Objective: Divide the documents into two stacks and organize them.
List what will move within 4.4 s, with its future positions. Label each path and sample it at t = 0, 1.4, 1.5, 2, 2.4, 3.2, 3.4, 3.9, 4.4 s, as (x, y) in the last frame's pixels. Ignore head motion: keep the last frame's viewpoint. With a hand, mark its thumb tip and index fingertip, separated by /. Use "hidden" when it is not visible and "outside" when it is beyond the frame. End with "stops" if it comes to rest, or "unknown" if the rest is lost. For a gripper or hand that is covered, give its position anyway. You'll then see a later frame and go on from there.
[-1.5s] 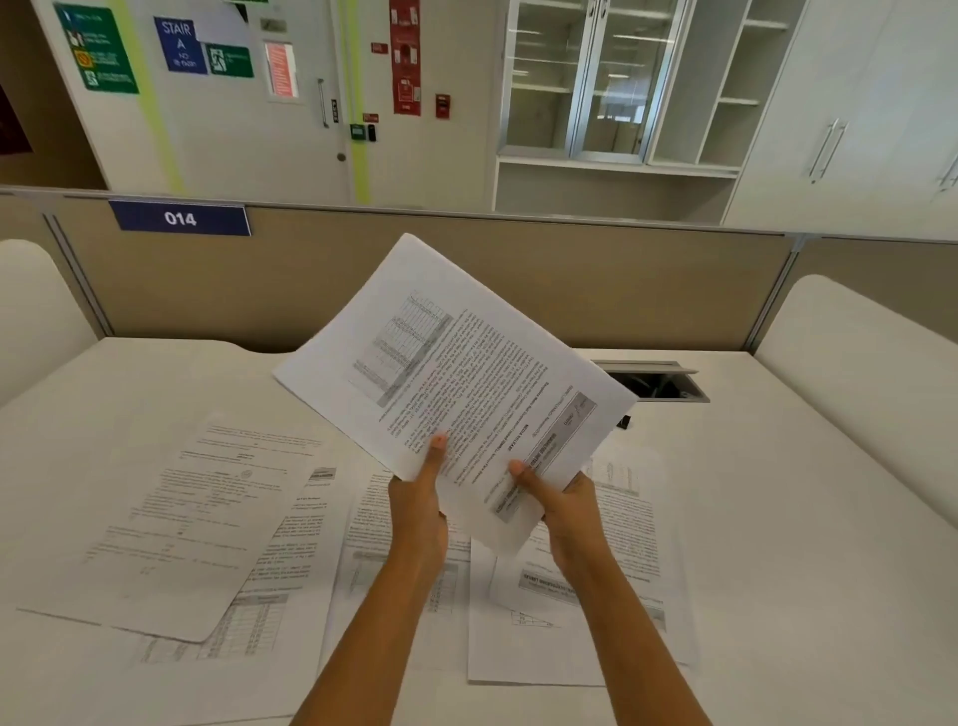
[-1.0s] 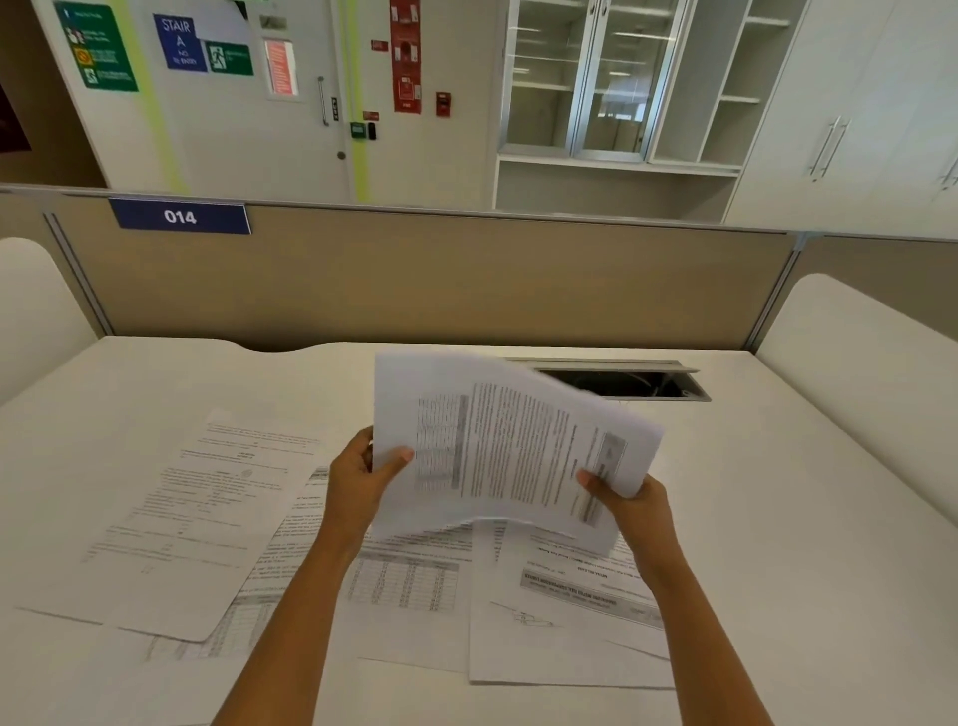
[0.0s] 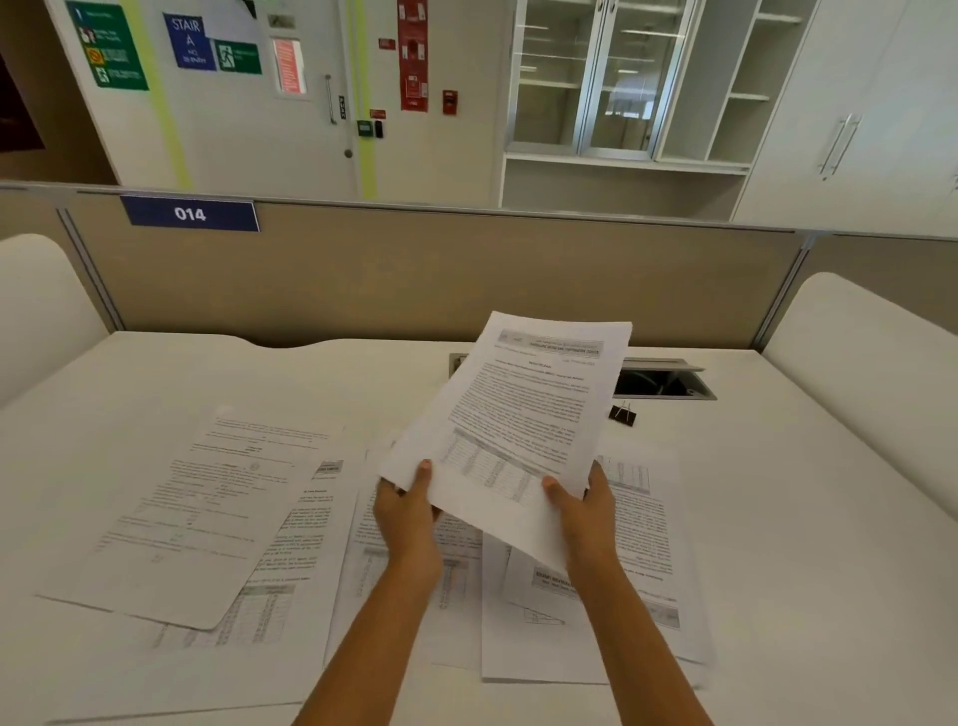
stack of printed documents: (521, 431) (559, 492) (560, 491) (559, 492) (561, 492) (555, 526) (536, 595) (530, 535) (527, 485)
sheet with sparse text and equations: (207, 509) (233, 512) (233, 499) (316, 482) (315, 527) (392, 347) (503, 395) (531, 519) (529, 474)
printed sheet with text and table: (269, 596) (269, 596) (269, 596) (269, 596) (269, 596) (406, 521) (507, 545) hidden hidden
left hand: (431, 463)/(411, 451) (190, 516)/(117, 498) (173, 495)/(137, 472) (247, 493)/(233, 493) (248, 534)/(207, 539) (305, 368)/(309, 357) (423, 410)/(420, 398) (476, 483)/(445, 468) (469, 463)/(460, 451)
right hand: (545, 478)/(567, 451) (601, 529)/(613, 500) (600, 529)/(612, 499) (602, 530)/(612, 501) (603, 531)/(613, 501) (583, 539)/(587, 514) (574, 535)/(579, 511) (597, 508)/(589, 500) (582, 505)/(589, 479)

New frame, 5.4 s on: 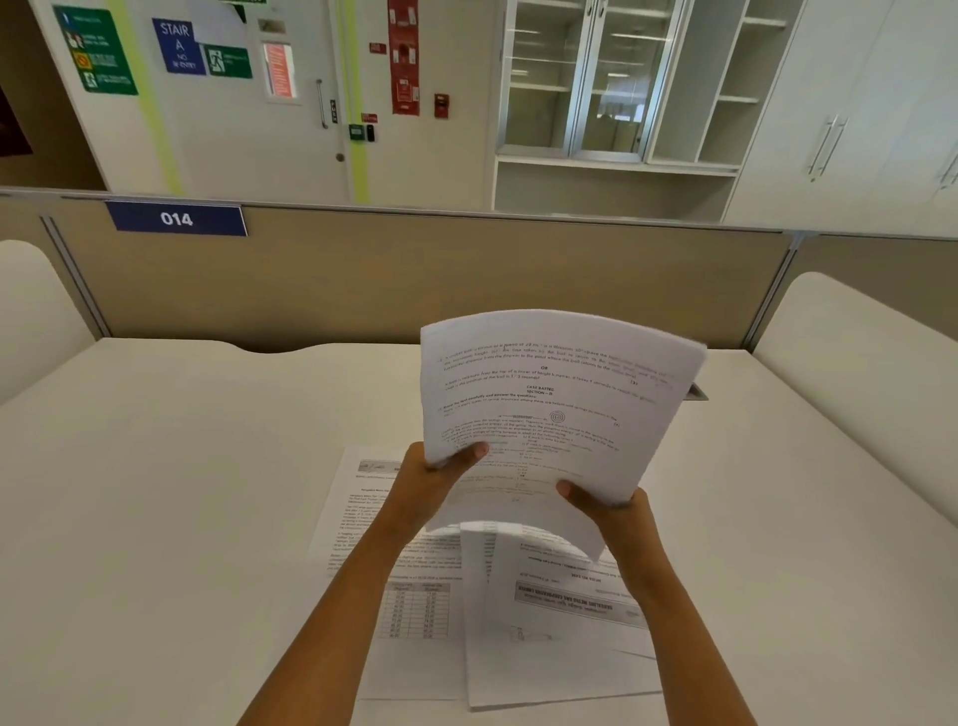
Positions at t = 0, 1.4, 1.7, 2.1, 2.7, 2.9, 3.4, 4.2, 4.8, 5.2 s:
stack of printed documents: (546, 424) (320, 439) (317, 441) (338, 448) (364, 455) (414, 482) (405, 564) (457, 502) (496, 438) (494, 455)
printed sheet with gray header: (576, 576) (593, 509) (540, 553) (531, 561) (636, 441) (634, 371) (525, 466) (457, 502) (496, 438) (493, 456)
few printed sheets: (546, 656) (546, 656) (546, 656) (543, 698) (625, 323) (622, 217) (476, 352) (450, 363) hidden hidden
left hand: (485, 447)/(484, 417) (316, 508)/(394, 475) (305, 520)/(405, 457) unknown
right hand: (559, 487)/(572, 456) (652, 526)/(659, 515) (596, 565)/(611, 543) (590, 572)/(643, 545) (736, 461)/(745, 450) (755, 398)/(768, 385) (615, 469)/(625, 450) (521, 512)/(536, 494) (544, 454)/(557, 428) (592, 390)/(591, 381)

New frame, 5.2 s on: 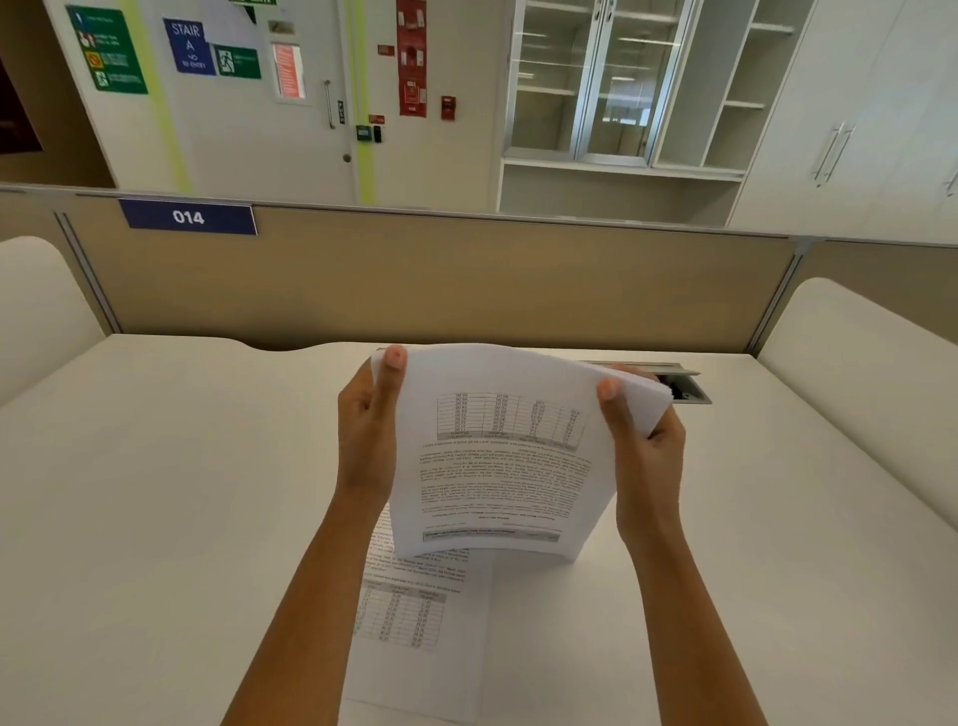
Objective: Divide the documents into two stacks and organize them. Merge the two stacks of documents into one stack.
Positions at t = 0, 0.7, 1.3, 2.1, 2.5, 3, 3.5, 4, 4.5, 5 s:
stack of printed documents: (503, 452) (507, 434) (514, 466) (547, 527) (512, 578) (502, 563) (492, 557) (512, 448) (522, 456) (520, 457)
printed sheet with text and table: (416, 611) (416, 611) (416, 611) (336, 483) (437, 436) (501, 560) (495, 555) hidden hidden hidden
printed sheet with gray header: (503, 452) (507, 434) (514, 466) (547, 527) (512, 578) hidden hidden hidden hidden hidden
left hand: (403, 352)/(422, 379) (463, 450)/(459, 423) (432, 452)/(425, 443) (262, 462)/(246, 453) (371, 433)/(364, 422) (432, 532)/(402, 507) (428, 525)/(423, 518) (459, 451)/(449, 419) (406, 316)/(443, 356) (436, 322)/(457, 352)
right hand: (600, 390)/(599, 381) (537, 480)/(543, 454) (552, 495)/(562, 473) (576, 546)/(590, 524) (543, 556)/(566, 522) (576, 527)/(568, 523) (543, 553)/(555, 519) (551, 480)/(558, 448) (663, 362)/(626, 369) (645, 342)/(630, 361)

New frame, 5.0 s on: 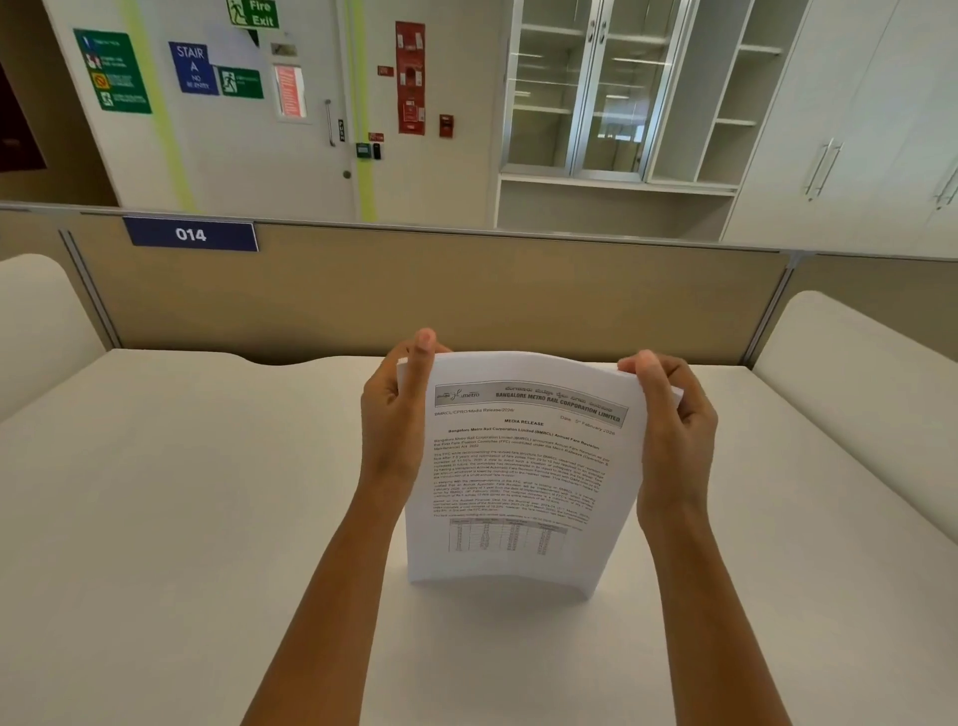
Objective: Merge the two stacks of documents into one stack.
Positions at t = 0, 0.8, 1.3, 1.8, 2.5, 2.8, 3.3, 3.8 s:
stack of printed documents: (516, 470) (471, 398) (484, 530) (479, 533) (510, 451) (505, 454) (483, 421) (544, 399)
left hand: (433, 339)/(454, 367) (424, 416)/(415, 389) (387, 527)/(364, 501) (355, 486)/(354, 525) (428, 445)/(428, 429) (428, 447)/(428, 430) (430, 449)/(419, 429) (437, 447)/(430, 420)
right hand: (637, 357)/(623, 375) (581, 486)/(578, 466) (542, 535)/(581, 511) (573, 526)/(597, 512) (575, 468)/(580, 457) (571, 474)/(580, 458) (601, 461)/(599, 445) (563, 441)/(578, 420)

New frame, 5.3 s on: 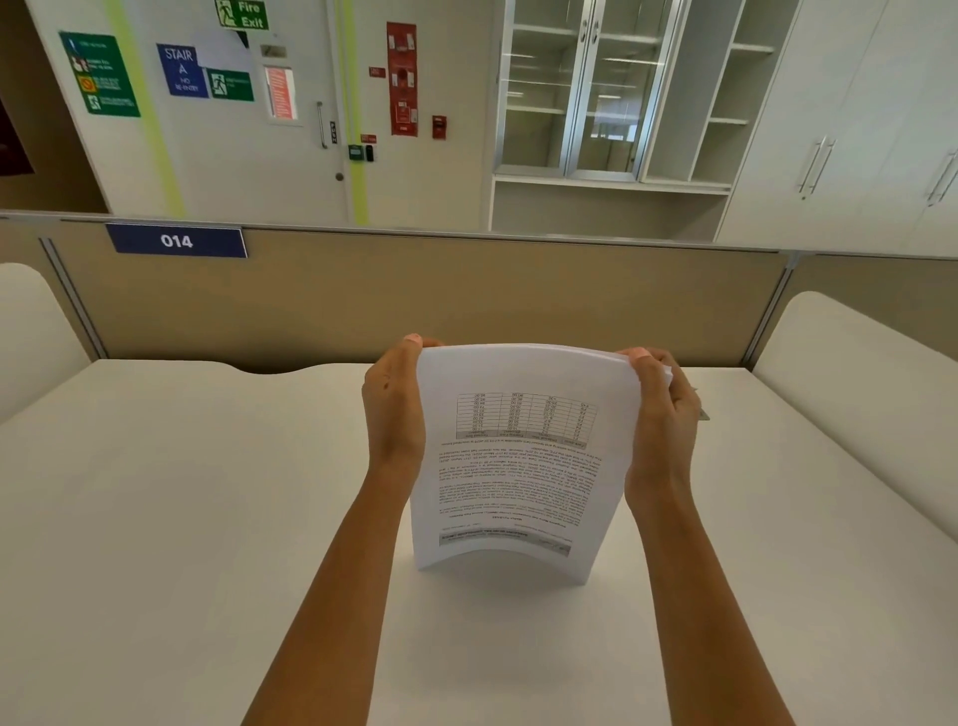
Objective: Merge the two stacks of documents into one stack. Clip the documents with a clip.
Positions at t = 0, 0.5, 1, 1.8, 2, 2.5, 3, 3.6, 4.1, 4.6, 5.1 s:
stack of printed documents: (518, 461) (517, 461) (519, 462) (515, 442) (500, 458) (484, 488) (480, 497) (476, 497) (466, 483) (432, 469) (416, 469)
black binder clip: (616, 438) (616, 438) (616, 438) (616, 438) (616, 438) (616, 438) (616, 438) (615, 438) (617, 435) (618, 475) (563, 537)
left hand: (417, 341)/(440, 370) (424, 326)/(447, 355) (471, 425)/(470, 409) (465, 445)/(466, 437) (462, 447)/(463, 439) (423, 445)/(432, 446) (420, 458)/(426, 460) (414, 458)/(421, 460) (405, 456)/(410, 451) (371, 473)/(375, 464) (358, 483)/(360, 474)
right hand: (631, 354)/(616, 372) (635, 358)/(614, 354) (580, 436)/(587, 410) (541, 475)/(546, 455) (544, 466)/(550, 450) (525, 490)/(531, 477) (576, 449)/(582, 446) (616, 411)/(620, 414) (618, 417)/(628, 425) (625, 464)/(626, 467) (569, 531)/(571, 531)

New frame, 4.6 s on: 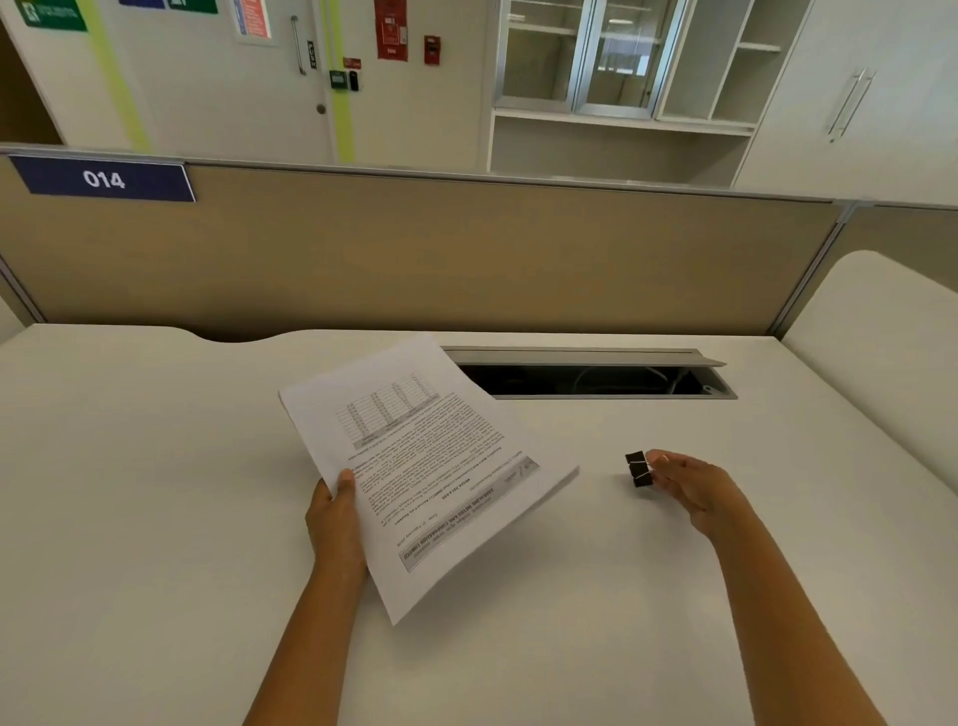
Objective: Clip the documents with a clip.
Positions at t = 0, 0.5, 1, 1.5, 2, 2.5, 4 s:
stack of printed documents: (422, 464) (403, 466) (405, 466) (407, 466) (401, 463) (396, 461) (388, 461)
black binder clip: (639, 469) (580, 556) (574, 598) (568, 589) (580, 556) (560, 517) (547, 490)
left hand: (349, 471)/(355, 459) (332, 486)/(336, 472) (333, 487)/(337, 473) (332, 486)/(334, 472) (328, 486)/(332, 475) (323, 489)/(323, 476) (319, 491)/(324, 479)
right hand: (649, 459)/(648, 459) (589, 554)/(587, 544) (577, 583)/(580, 570) (580, 569)/(587, 569) (606, 573)/(598, 558) (576, 532)/(583, 526) (562, 508)/(559, 505)

